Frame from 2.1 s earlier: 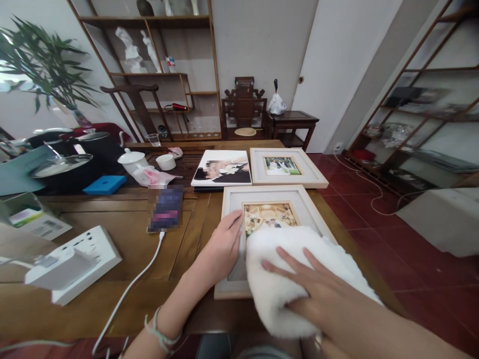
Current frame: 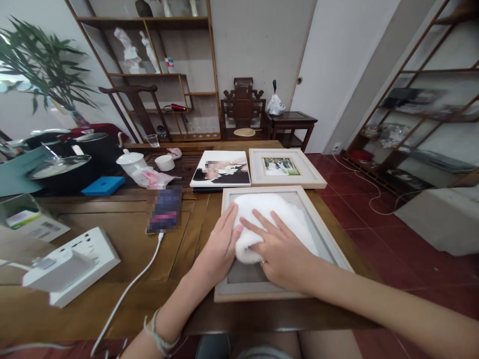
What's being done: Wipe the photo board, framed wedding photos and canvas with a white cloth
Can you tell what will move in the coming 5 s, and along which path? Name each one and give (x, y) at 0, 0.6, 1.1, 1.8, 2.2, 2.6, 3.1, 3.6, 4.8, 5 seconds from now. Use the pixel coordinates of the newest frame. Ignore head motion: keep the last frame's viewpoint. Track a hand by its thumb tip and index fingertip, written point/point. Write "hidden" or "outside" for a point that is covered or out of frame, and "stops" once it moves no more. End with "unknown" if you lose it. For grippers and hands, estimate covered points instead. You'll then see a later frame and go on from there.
fluffy white cloth: (274, 224) (258, 191) (310, 195) (312, 206) (322, 241) (321, 191) (308, 227) (302, 198) (286, 192) (287, 215)
left hand: (239, 226)/(238, 207) (246, 238)/(249, 220) (244, 236)/(245, 216) stops
right hand: (267, 261)/(250, 254) (254, 214)/(239, 206) (317, 217)/(298, 212) (319, 224)/(296, 215) (354, 283)/(317, 276) (346, 220)/(327, 223) (326, 267)/(295, 257) (301, 223)/(284, 211) (281, 214)/(263, 205) (295, 245)/(269, 241)

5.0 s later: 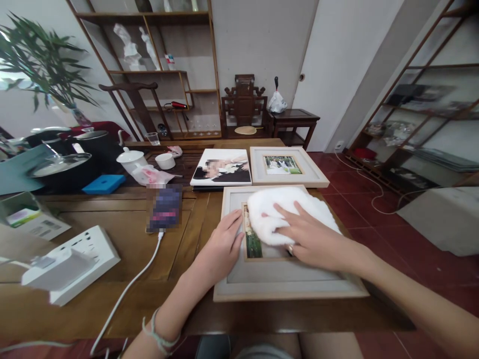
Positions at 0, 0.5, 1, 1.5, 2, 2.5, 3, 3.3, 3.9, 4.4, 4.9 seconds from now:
fluffy white cloth: (289, 214) (294, 229) (284, 210) (296, 231) (271, 229) (323, 265) (300, 197) (251, 194) (328, 179) (318, 225) (306, 219)
left hand: (243, 233)/(247, 215) (242, 232)/(246, 215) (239, 232)/(247, 216) (237, 233)/(247, 217) (229, 218)/(235, 202) (242, 229)/(248, 215) (248, 244)/(249, 219) (248, 244)/(252, 222) (249, 242)/(248, 219) (245, 235)/(246, 216) (243, 235)/(246, 217)
right hand: (297, 245)/(270, 241) (306, 263)/(272, 253) (288, 240)/(263, 235) (314, 273)/(278, 265) (255, 271)/(240, 260) (320, 315)/(297, 302) (304, 222)/(283, 215) (259, 212)/(237, 213) (328, 200)/(308, 197) (323, 262)/(302, 253) (293, 250)/(281, 238)

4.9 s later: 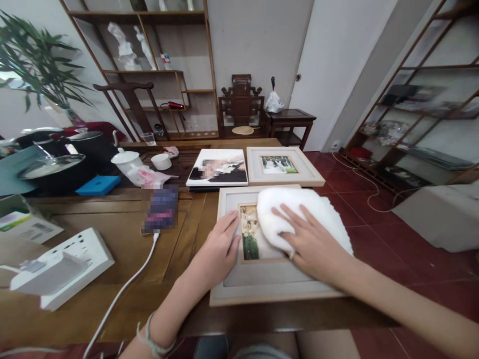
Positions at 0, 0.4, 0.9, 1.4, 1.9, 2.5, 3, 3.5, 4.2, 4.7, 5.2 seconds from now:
fluffy white cloth: (301, 218) (289, 207) (294, 246) (284, 212) (292, 259) (277, 212) (288, 245) (266, 213) (305, 228) (295, 194) (298, 195)
left hand: (238, 236)/(242, 217) (239, 234)/(242, 216) (238, 233)/(244, 216) (237, 233)/(243, 216) (235, 232)/(244, 217) (236, 232)/(244, 217) (236, 231)/(245, 215) (232, 222)/(234, 204) (240, 233)/(245, 220) stops
right hand: (288, 249)/(277, 238) (287, 236)/(271, 228) (304, 287)/(283, 279) (281, 237)/(262, 229) (296, 305)/(272, 293) (274, 244)/(253, 236) (288, 284)/(260, 271) (254, 251)/(238, 241) (317, 263)/(289, 254) (304, 218)/(284, 212) unknown

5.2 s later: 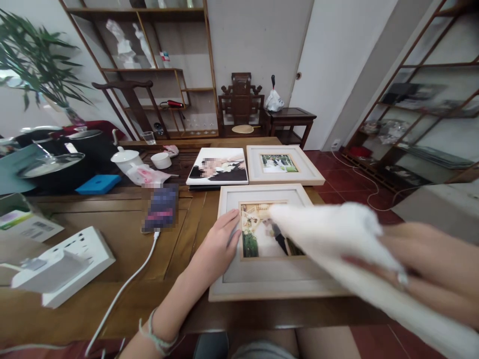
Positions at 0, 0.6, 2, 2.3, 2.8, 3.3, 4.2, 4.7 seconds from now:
fluffy white cloth: (298, 193) (301, 194) (315, 223) (302, 191) (310, 266) (344, 258) (271, 222) (267, 183)
left hand: (240, 230)/(244, 216) (239, 229)/(245, 215) (241, 232)/(245, 219) (240, 232)/(244, 219) (237, 228)/(243, 217) (236, 228)/(244, 218) (236, 226)/(238, 204) (242, 229)/(246, 215)

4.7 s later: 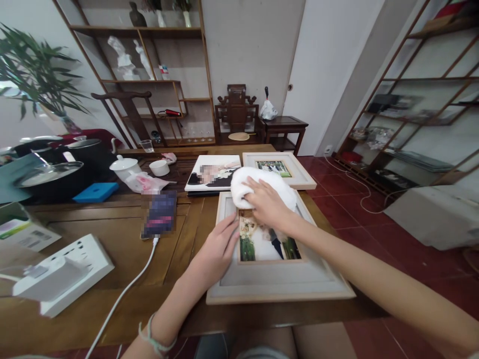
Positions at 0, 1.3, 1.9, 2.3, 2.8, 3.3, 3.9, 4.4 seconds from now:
fluffy white cloth: (262, 188) (295, 209) (298, 206) (303, 234) (289, 208) (294, 259) (279, 197) (289, 284)
right hand: (255, 209)/(241, 204) (299, 238)/(284, 233) (303, 232)/(284, 224) (306, 267)/(282, 258) (285, 233)/(269, 222) (302, 302)/(274, 296) (277, 223)/(262, 214) (291, 319)/(260, 321)

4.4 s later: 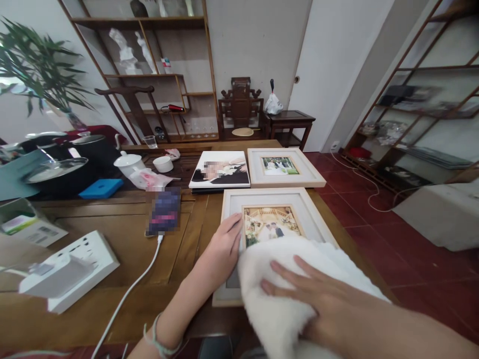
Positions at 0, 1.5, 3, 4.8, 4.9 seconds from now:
fluffy white cloth: (299, 287) (326, 239) (324, 263) (294, 243) (294, 243)
wood-framed wedding photo with golden backdrop: (273, 232) (273, 232) (248, 236) (289, 145) (290, 145)
left hand: (239, 233)/(248, 220) (239, 235)/(237, 214) (213, 242)/(203, 223) (257, 146)/(253, 147) (257, 146)/(253, 147)
right hand: (303, 326)/(269, 325) (333, 280)/(309, 272) (387, 283)/(388, 283) (334, 155)/(329, 157) (332, 156)/(328, 157)

